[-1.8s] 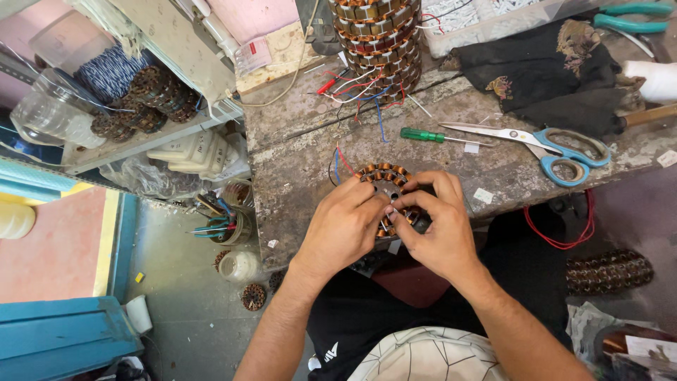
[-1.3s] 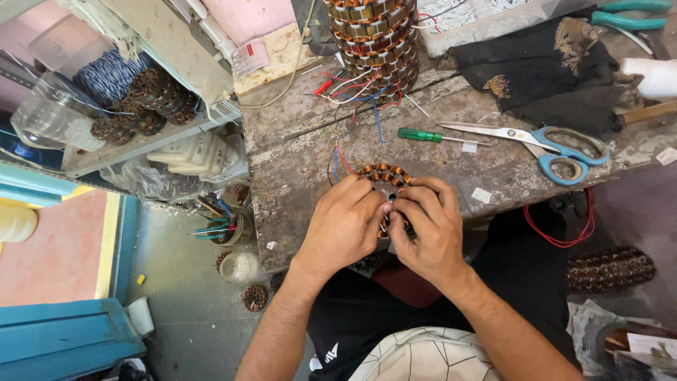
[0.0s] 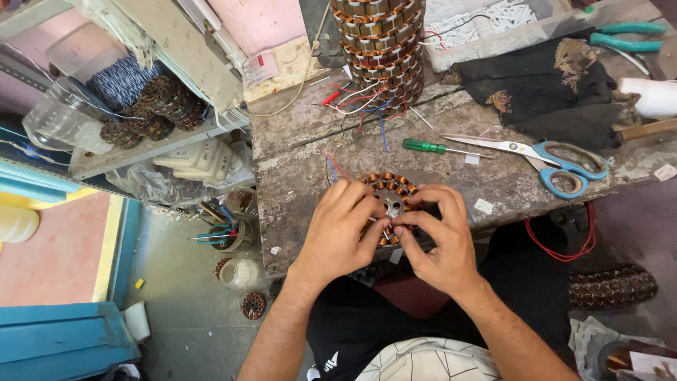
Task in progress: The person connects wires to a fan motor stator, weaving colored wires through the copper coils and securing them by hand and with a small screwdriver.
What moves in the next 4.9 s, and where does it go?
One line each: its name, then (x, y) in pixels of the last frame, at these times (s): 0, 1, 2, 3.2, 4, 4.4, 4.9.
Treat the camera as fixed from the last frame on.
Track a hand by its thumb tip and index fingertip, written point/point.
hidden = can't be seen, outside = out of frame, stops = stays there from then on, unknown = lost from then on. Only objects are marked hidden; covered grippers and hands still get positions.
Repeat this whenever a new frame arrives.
left hand: (382, 222)/(378, 213) (374, 227)/(378, 215) (375, 228)/(383, 213) (370, 229)/(370, 219) (374, 237)/(378, 227) (378, 238)/(386, 230) (394, 227)/(393, 226)
right hand: (400, 231)/(398, 218) (394, 228)/(396, 215) (390, 253)/(403, 212) (394, 232)/(395, 223) (395, 234)/(398, 224) (414, 228)/(416, 206) (409, 198)/(405, 168)

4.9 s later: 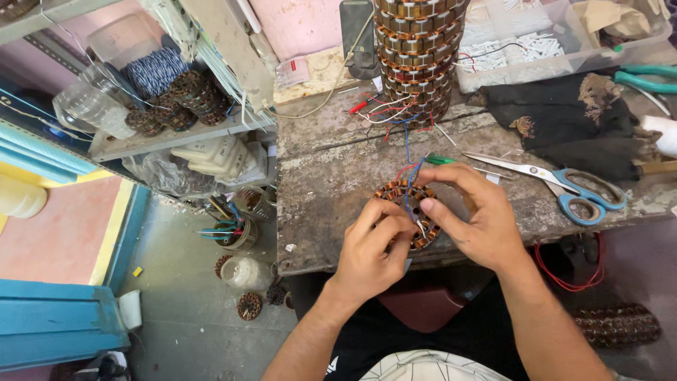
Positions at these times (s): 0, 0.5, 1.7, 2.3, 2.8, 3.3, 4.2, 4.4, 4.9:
left hand: (409, 230)/(410, 227) (415, 228)/(395, 230) (458, 277)/(462, 263) (419, 276)/(412, 263) unknown
right hand: (426, 203)/(425, 174) (437, 192)/(430, 180) (479, 271)/(484, 261) outside outside outside (545, 94)/(555, 79) (471, 244)/(464, 230) (452, 261)/(461, 251)

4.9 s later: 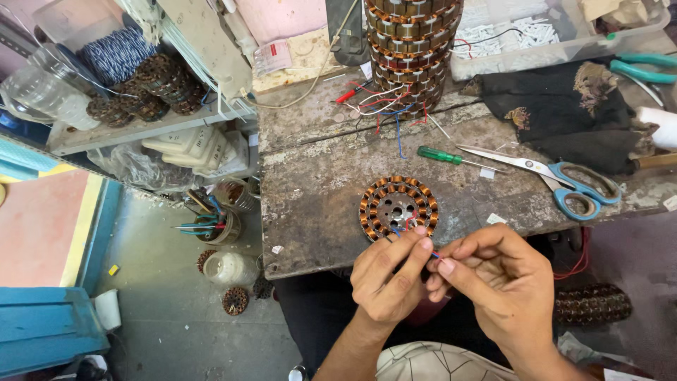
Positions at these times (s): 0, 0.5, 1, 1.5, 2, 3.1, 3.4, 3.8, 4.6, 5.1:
left hand: (425, 247)/(425, 239) (426, 252)/(427, 251) (428, 262)/(427, 260) (425, 262)/(424, 262) (423, 269)/(427, 266) (435, 255)/(429, 237) (415, 231)/(411, 215) (420, 235)/(405, 219) (420, 236)/(405, 208) (414, 230)/(406, 220)
right hand: (452, 263)/(461, 253) (451, 274)/(470, 264) (451, 282)/(478, 275) (443, 278)/(461, 267) (446, 283)/(467, 274) (443, 247)/(450, 243) (444, 208)/(447, 202) (417, 184)/(398, 175) (434, 174)/(427, 168) (422, 179)/(421, 172)

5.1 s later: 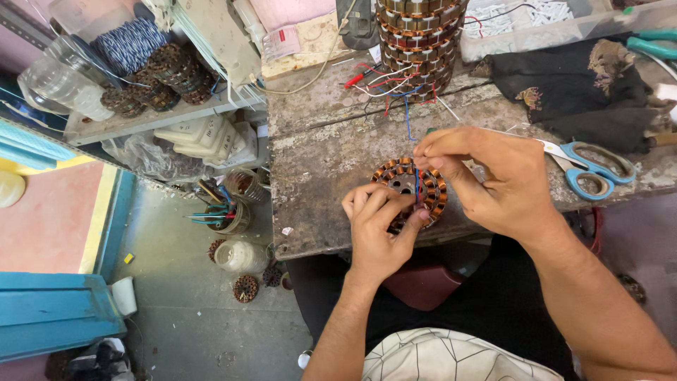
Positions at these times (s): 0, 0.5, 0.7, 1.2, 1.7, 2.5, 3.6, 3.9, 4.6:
right hand: (432, 157)/(431, 150) (451, 189)/(463, 149) (440, 202)/(431, 172) (431, 196)/(431, 188) (432, 200)/(433, 192) (430, 209)/(438, 203) (425, 207)/(423, 193) (425, 217)/(422, 199) (451, 270)/(457, 251)

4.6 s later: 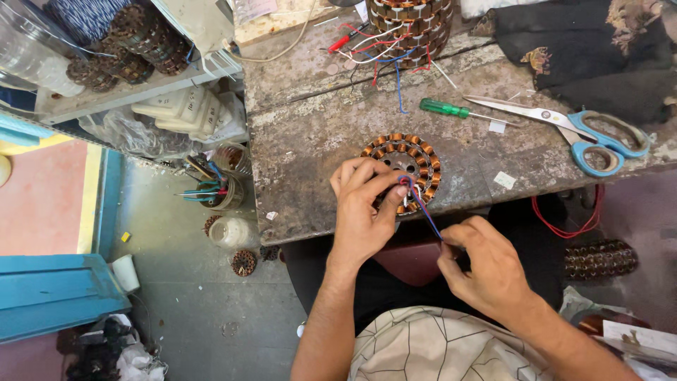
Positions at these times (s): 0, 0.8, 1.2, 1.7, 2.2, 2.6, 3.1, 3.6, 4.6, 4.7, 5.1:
left hand: (407, 190)/(404, 177) (411, 192)/(415, 175) (408, 193)/(415, 181) (409, 194)/(409, 180) (410, 193)/(411, 179) (409, 190)/(410, 177) (410, 192)/(412, 178) (411, 190)/(416, 181) (408, 173)/(390, 177) (401, 171)/(388, 171) (391, 181)/(392, 166)
right hand: (443, 250)/(449, 231) (443, 219)/(448, 209) (441, 216)/(442, 201) (447, 244)/(447, 236) (426, 225)/(430, 217) (429, 236)/(435, 230) (429, 233)/(440, 212) (434, 251)/(439, 243) (412, 163)/(402, 147) (404, 181)/(410, 170) (404, 216)/(407, 185)

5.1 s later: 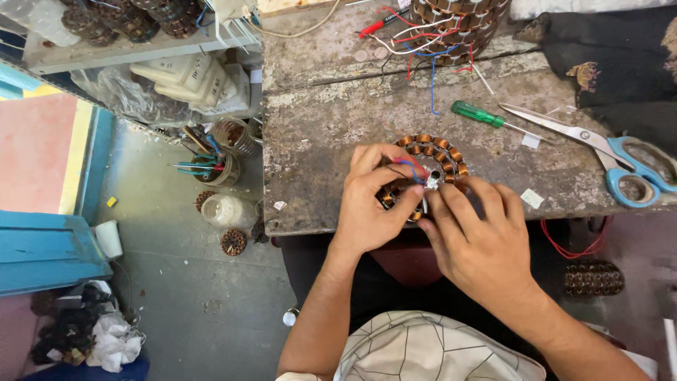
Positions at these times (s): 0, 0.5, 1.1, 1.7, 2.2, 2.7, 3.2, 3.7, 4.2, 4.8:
left hand: (418, 187)/(422, 171) (411, 197)/(427, 179) (427, 201)/(437, 188) (425, 193)/(440, 186) (419, 191)/(432, 148) (416, 190)/(426, 152) (415, 193)/(433, 158) (427, 194)/(436, 164) (419, 192)/(439, 166) (416, 198)/(434, 159)
right hand: (426, 225)/(435, 193) (422, 231)/(432, 196) (447, 208)/(448, 196) (444, 199)/(439, 193) (430, 217)/(441, 199) (427, 231)/(434, 204) (435, 224)/(441, 200) (442, 199)/(446, 190) (434, 195)/(447, 187) (421, 238)/(434, 202)

